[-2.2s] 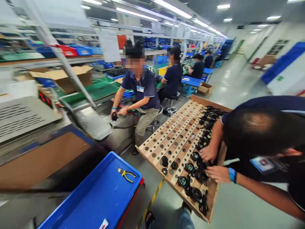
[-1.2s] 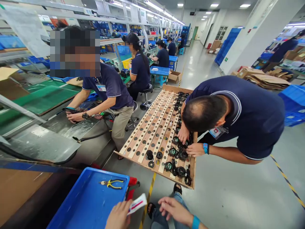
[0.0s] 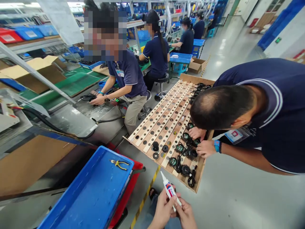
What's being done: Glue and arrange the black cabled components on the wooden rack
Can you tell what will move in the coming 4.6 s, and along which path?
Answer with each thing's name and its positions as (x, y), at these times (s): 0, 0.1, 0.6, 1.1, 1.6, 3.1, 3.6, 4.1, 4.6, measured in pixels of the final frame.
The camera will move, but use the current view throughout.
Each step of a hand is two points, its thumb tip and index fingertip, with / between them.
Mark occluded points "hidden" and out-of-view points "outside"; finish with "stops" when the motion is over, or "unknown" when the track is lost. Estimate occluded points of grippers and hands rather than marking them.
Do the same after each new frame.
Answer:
white glue tube: (170, 191) (171, 190) (178, 184) (185, 181) (194, 165) (181, 166) (181, 166) (185, 165) (183, 165)
left hand: (175, 194)/(173, 189) (176, 192)/(175, 188) (173, 174)/(175, 173) (184, 186)/(182, 172) (176, 168)/(173, 166) (168, 165)/(168, 163) stops
right hand: (173, 200)/(170, 202) (175, 198)/(171, 200) (182, 187)/(178, 193) (189, 158)/(190, 162) (190, 162)/(192, 162) (178, 165)/(176, 162) (177, 165)/(175, 161) (180, 162)/(181, 161) (179, 164)/(178, 161)

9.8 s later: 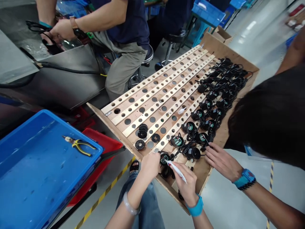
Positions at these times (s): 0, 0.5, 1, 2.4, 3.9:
white glue tube: hidden (176, 172) (176, 173) (176, 165) (159, 186)
left hand: (157, 164)/(157, 160) (157, 164)/(157, 160) (157, 164)/(157, 161) (157, 164)/(157, 161) (156, 201)/(157, 182)

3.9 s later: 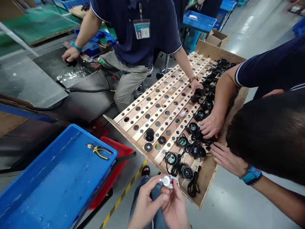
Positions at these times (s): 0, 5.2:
right hand: (175, 182)/(169, 181) (149, 189)/(148, 182)

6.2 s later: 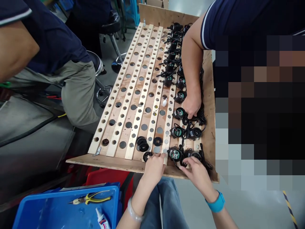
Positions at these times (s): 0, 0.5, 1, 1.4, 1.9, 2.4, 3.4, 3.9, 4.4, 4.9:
left hand: (162, 165)/(165, 155) (174, 163)/(176, 149) (174, 163)/(176, 149) (177, 155)/(176, 149) (176, 154)/(175, 149) (174, 161)/(177, 149) (177, 158)/(176, 149) (174, 161)/(175, 150) (175, 162)/(174, 149) (175, 156)/(174, 149)
right hand: (181, 165)/(183, 163) (185, 162)/(186, 164) stops

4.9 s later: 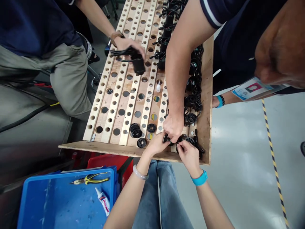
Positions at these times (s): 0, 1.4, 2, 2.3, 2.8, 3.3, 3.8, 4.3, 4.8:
left hand: (169, 142)/(168, 136) (171, 139)/(172, 136) (170, 139)/(171, 136) (171, 139)/(171, 136) (167, 149)/(170, 133) (164, 146)/(165, 142) (178, 158)/(173, 145) (177, 155)/(173, 146) (175, 154)/(172, 145)
right hand: (179, 145)/(179, 147) (178, 145)/(176, 144) (177, 145)/(175, 145) (177, 144)/(175, 142) (179, 143)/(177, 140) (179, 143)/(180, 142) stops

